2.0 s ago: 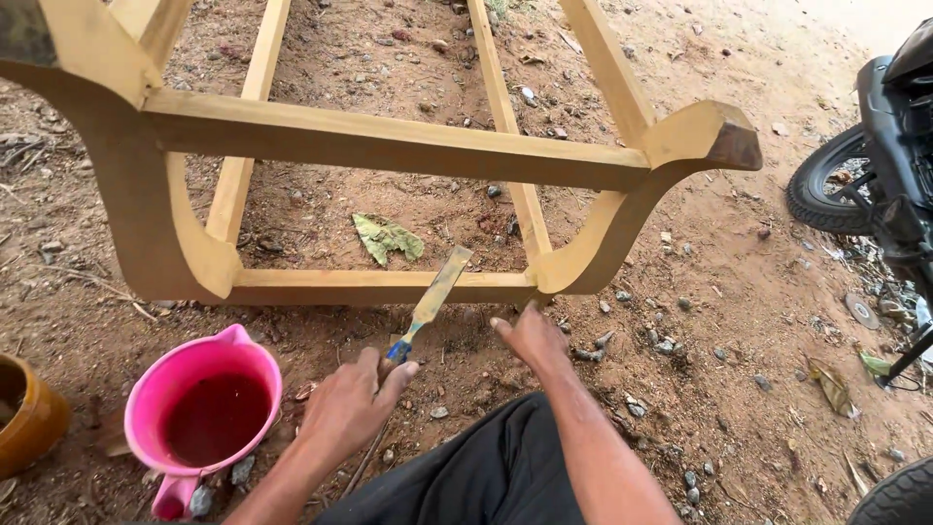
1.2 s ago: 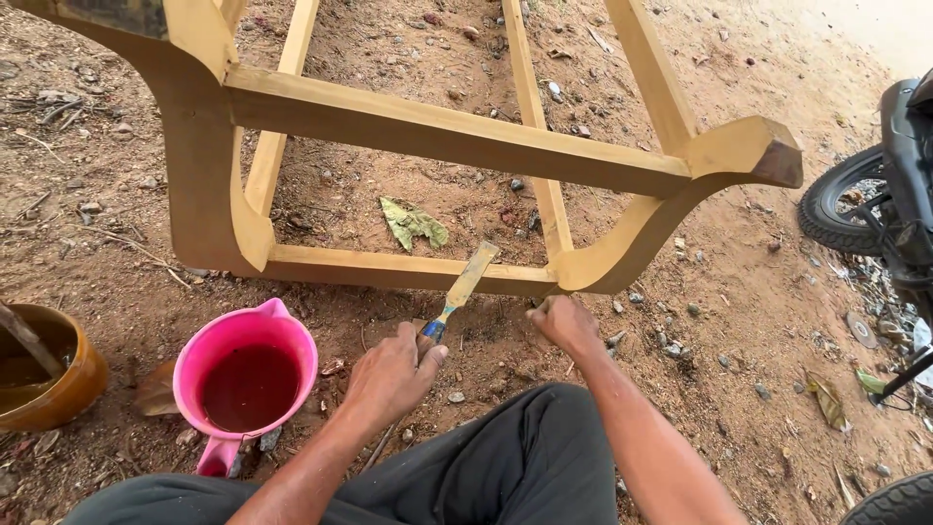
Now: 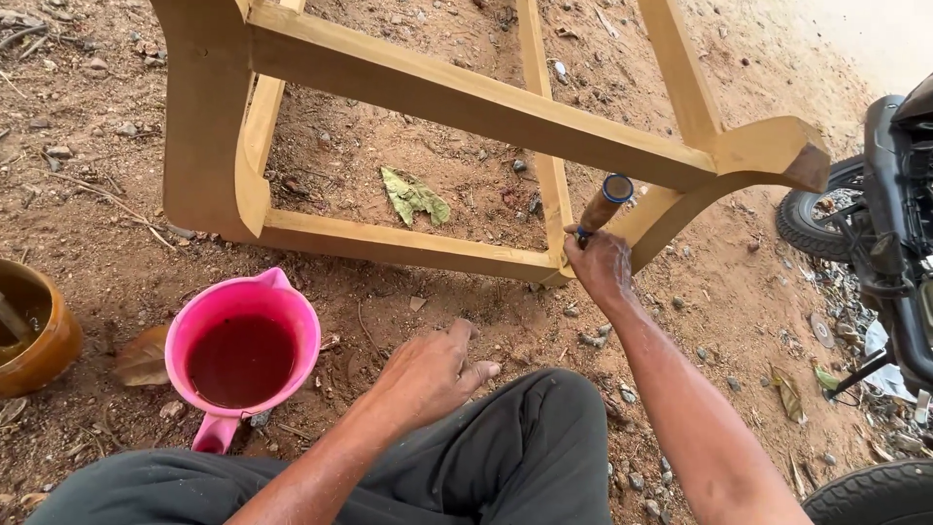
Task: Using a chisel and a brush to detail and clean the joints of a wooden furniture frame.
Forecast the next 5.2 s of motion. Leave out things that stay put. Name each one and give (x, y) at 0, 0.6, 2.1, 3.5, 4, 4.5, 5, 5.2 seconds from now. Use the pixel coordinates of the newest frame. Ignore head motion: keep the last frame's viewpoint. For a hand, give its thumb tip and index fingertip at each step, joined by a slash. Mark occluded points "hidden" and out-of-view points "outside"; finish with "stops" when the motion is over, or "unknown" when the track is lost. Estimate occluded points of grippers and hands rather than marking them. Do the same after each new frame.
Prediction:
chisel with wooden handle and blue bands: (586, 230) (586, 220) (616, 233) (619, 255) (599, 263) (590, 286) (606, 300) (614, 301)
left hand: (493, 371)/(466, 339) (485, 382)/(456, 353) (469, 403)/(447, 376) (460, 396)/(440, 365) (460, 396)/(439, 362) (449, 335)/(425, 290) (442, 259)/(386, 216) (506, 283)/(462, 232)
right hand: (571, 239)/(569, 233) (575, 234)/(571, 233) (574, 246)/(568, 242) (587, 273)/(581, 265) (567, 266)/(564, 258) (552, 266)/(553, 253) (582, 264)/(579, 255) (596, 266)/(595, 257)

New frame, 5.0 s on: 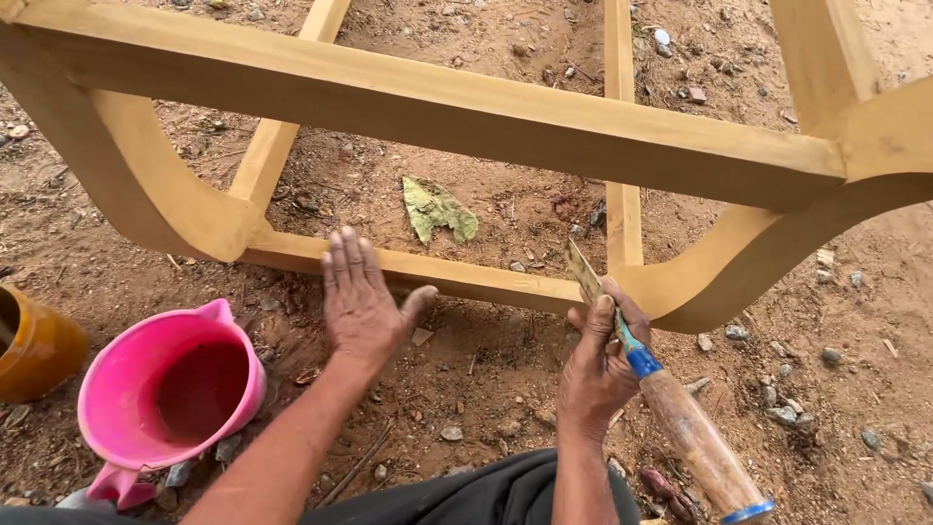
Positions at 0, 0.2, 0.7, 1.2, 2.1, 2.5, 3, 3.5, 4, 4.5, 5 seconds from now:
chisel with wooden handle and blue bands: (643, 362) (658, 364) (696, 380) (634, 360) (501, 290) (510, 288) (495, 287) (501, 286) (507, 284) (510, 285) (513, 292)
left hand: (425, 288)/(355, 235) (517, 318)/(459, 251) (601, 346)/(597, 284) (557, 417)/(558, 388) (505, 305)/(467, 282) (514, 302)/(483, 277) (490, 309)/(462, 285) (501, 308)/(466, 288) (502, 305)/(472, 275) (500, 303)/(463, 283) (507, 313)/(466, 291)
right hand: (602, 304)/(603, 287) (627, 307)/(631, 292) (664, 314)/(671, 300) (617, 301)/(627, 282) (522, 315)/(572, 289) (532, 313)/(581, 292) (521, 315)/(567, 291) (517, 314)/(572, 292) (516, 313)/(571, 291) (524, 307)/(577, 291) (525, 312)/(580, 294)

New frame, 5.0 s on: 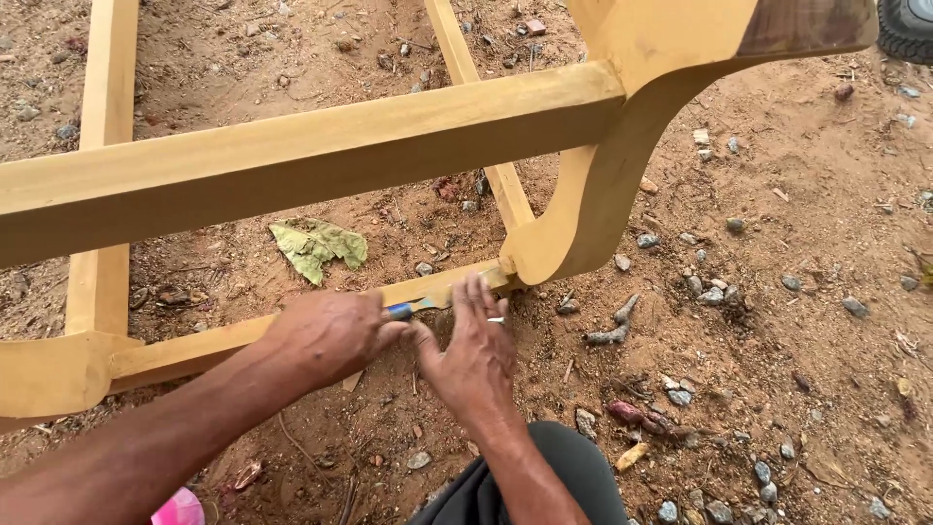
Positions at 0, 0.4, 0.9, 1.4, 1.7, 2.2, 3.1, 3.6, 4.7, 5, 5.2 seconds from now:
chisel with wooden handle and blue bands: (398, 311) (371, 320) (378, 320) (389, 326) (403, 323) (404, 330) (368, 352) (319, 365) (387, 353) (422, 333) (390, 346)
left hand: (397, 336)/(354, 329) (377, 342)/(338, 338) (383, 344)/(341, 342) (400, 349)/(354, 341) (413, 350)/(367, 342) (417, 348)/(373, 338) (375, 371)/(334, 369) (327, 381)/(283, 387) (393, 375)/(362, 380) (424, 350)/(389, 358) (399, 365)/(364, 369)
right hand: (416, 326)/(467, 282) (397, 344)/(442, 288) (396, 344)/(449, 289) (404, 346)/(457, 290) (416, 340)/(468, 286) (421, 344)/(467, 286) (403, 361)/(434, 299) (361, 394)/(381, 312) (398, 383)/(431, 310) (430, 359)/(465, 296) (402, 373)/(436, 303)

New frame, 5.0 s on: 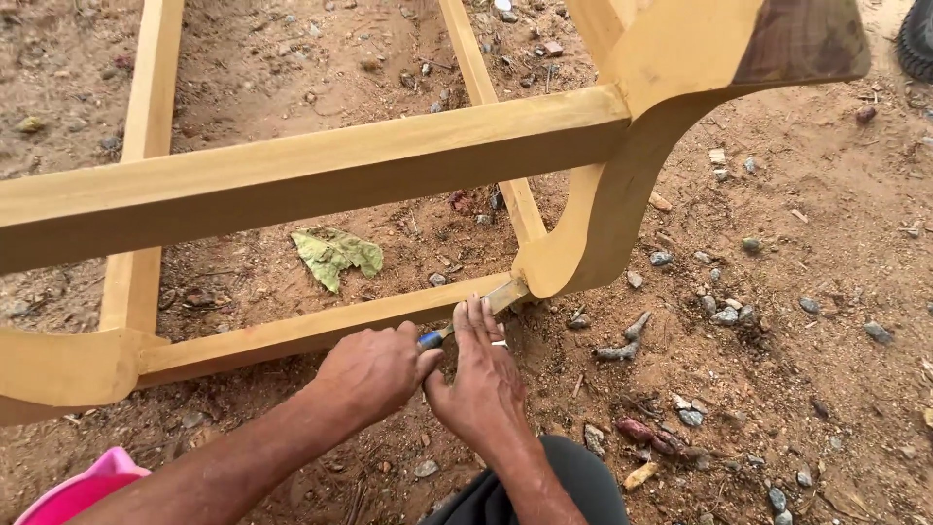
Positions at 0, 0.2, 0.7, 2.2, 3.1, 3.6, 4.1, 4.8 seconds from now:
chisel with wooden handle and blue bands: (430, 340) (398, 351) (402, 349) (409, 310) (391, 294) (381, 301) (411, 298) (406, 298)
left hand: (432, 357)/(397, 364) (407, 371)/(372, 374) (410, 368)/(375, 370) (406, 327)/(368, 325) (403, 315)/(362, 312) (390, 318)/(352, 313) (407, 320)/(367, 313) (410, 322)/(367, 310)
right hand: (437, 366)/(473, 305) (410, 379)/(445, 311) (412, 380)/(447, 314) (404, 346)/(453, 293) (396, 339)/(444, 286) (386, 350)/(432, 295) (407, 341)/(461, 290) (404, 344)/(452, 292)

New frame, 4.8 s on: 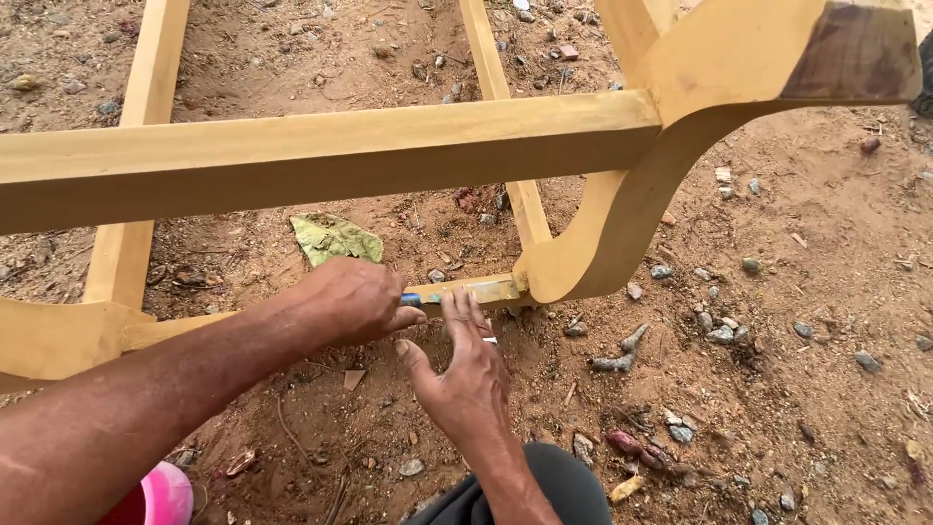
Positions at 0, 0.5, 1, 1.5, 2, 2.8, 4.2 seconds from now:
chisel with wooden handle and blue bands: (410, 299) (422, 303) (417, 310) (423, 305) (324, 317) (277, 443) (562, 295)
left hand: (412, 323)/(368, 307) (422, 325)/(378, 316) (419, 328)/(374, 316) (427, 327)/(383, 318) (336, 326)/(297, 357) (285, 463)/(257, 479) outside
right hand: (406, 346)/(458, 297) (414, 349)/(467, 301) (407, 354)/(464, 303) (411, 353)/(467, 303) (432, 346)/(468, 308) (461, 338)/(502, 278) (523, 293)/(519, 274)

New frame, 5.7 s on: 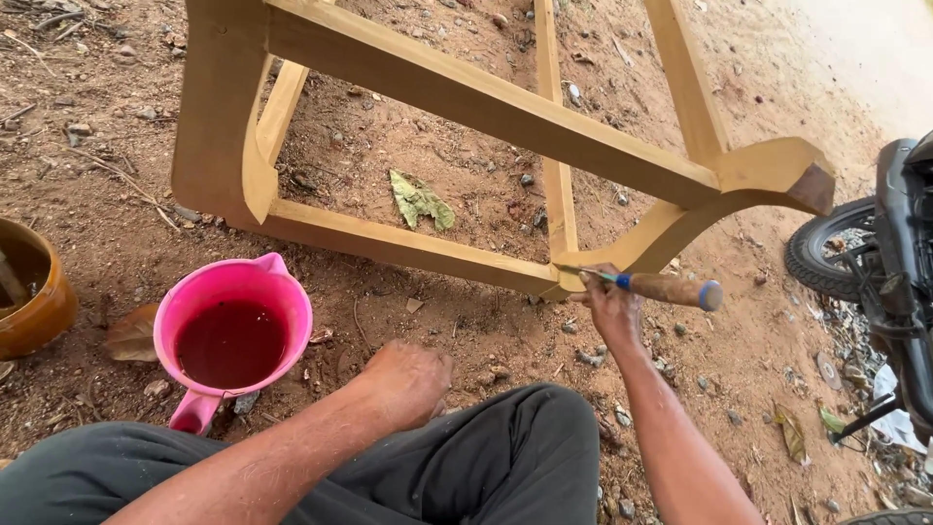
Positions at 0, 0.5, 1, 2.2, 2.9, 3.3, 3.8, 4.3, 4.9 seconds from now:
chisel with wooden handle and blue bands: (622, 281) (601, 286) (607, 278) (610, 316) (573, 474) (543, 465) (540, 478) (536, 375) (495, 308)
left hand: (438, 410)/(430, 376) (440, 402)/(432, 367) (445, 403)/(437, 367) (436, 356)/(414, 320) (614, 211)/(618, 170) (640, 206)/(621, 147) (680, 209)/(621, 169) (703, 221)/(638, 187) (706, 223)/(646, 199)
right hand: (589, 276)/(585, 276) (575, 280)/(576, 277) (583, 275)/(585, 275) (580, 308)/(575, 303) (556, 413)/(576, 385) (551, 415)/(553, 384) (552, 426)/(536, 385) (559, 329)/(547, 322) (529, 282)/(523, 278)

